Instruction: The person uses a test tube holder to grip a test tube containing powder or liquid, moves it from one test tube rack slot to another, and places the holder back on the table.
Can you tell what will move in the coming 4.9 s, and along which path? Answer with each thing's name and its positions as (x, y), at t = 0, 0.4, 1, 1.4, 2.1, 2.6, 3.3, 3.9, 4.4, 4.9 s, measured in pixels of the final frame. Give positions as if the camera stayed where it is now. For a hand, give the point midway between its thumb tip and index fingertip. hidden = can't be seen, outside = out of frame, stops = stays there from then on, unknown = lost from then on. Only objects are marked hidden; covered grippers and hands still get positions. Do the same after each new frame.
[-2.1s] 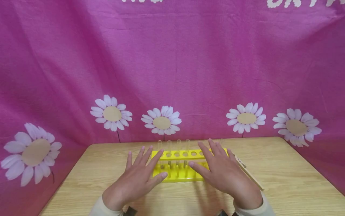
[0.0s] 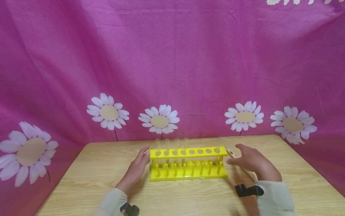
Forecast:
wooden test tube holder: (233, 156) (233, 156) (235, 158) (235, 158) (234, 157) (235, 159) (237, 146) (235, 138) (234, 133) (238, 130)
right hand: (231, 151) (233, 155) (235, 159) (239, 162) (238, 164) (239, 165) (240, 154) (235, 143) (235, 139) (236, 139)

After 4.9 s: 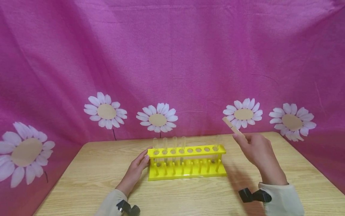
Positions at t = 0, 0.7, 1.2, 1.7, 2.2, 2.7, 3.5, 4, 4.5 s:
wooden test tube holder: (234, 128) (229, 136) (227, 137) (227, 140) (226, 143) (225, 145) (223, 146) (225, 145) (226, 142)
right hand: (234, 137) (230, 144) (229, 147) (230, 150) (228, 152) (228, 153) (227, 154) (228, 155) (228, 152)

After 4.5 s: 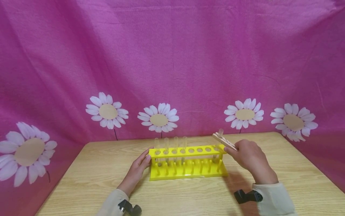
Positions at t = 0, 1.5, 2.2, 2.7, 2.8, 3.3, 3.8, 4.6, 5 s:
wooden test tube holder: (227, 142) (225, 134) (221, 138) (221, 140) (221, 140) (221, 142) (217, 144) (216, 147) (216, 147)
clear glass test tube: (218, 143) (215, 133) (211, 137) (212, 139) (212, 140) (212, 142) (209, 146) (209, 149) (209, 149)
right hand: (229, 152) (224, 142) (221, 147) (222, 149) (222, 149) (222, 151) (220, 154) stops

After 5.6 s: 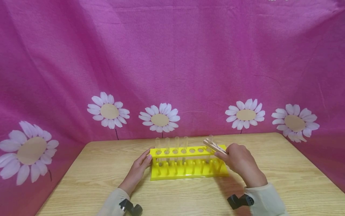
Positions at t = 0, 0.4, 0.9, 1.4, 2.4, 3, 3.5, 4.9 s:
wooden test tube holder: (217, 148) (216, 148) (216, 148) (218, 142) (219, 139) (218, 139) (219, 139) (231, 138)
right hand: (221, 156) (220, 157) (219, 156) (220, 153) (221, 150) (221, 150) (220, 149) (236, 141)

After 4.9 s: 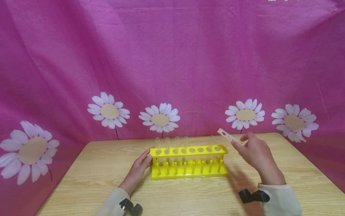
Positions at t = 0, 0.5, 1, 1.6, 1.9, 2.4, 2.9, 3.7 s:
wooden test tube holder: (231, 138) (236, 138) (237, 140) (239, 144) (239, 148) (236, 155) (235, 156) hidden
right hand: (236, 141) (237, 142) (241, 145) (242, 151) (242, 154) (240, 160) (239, 164) unknown

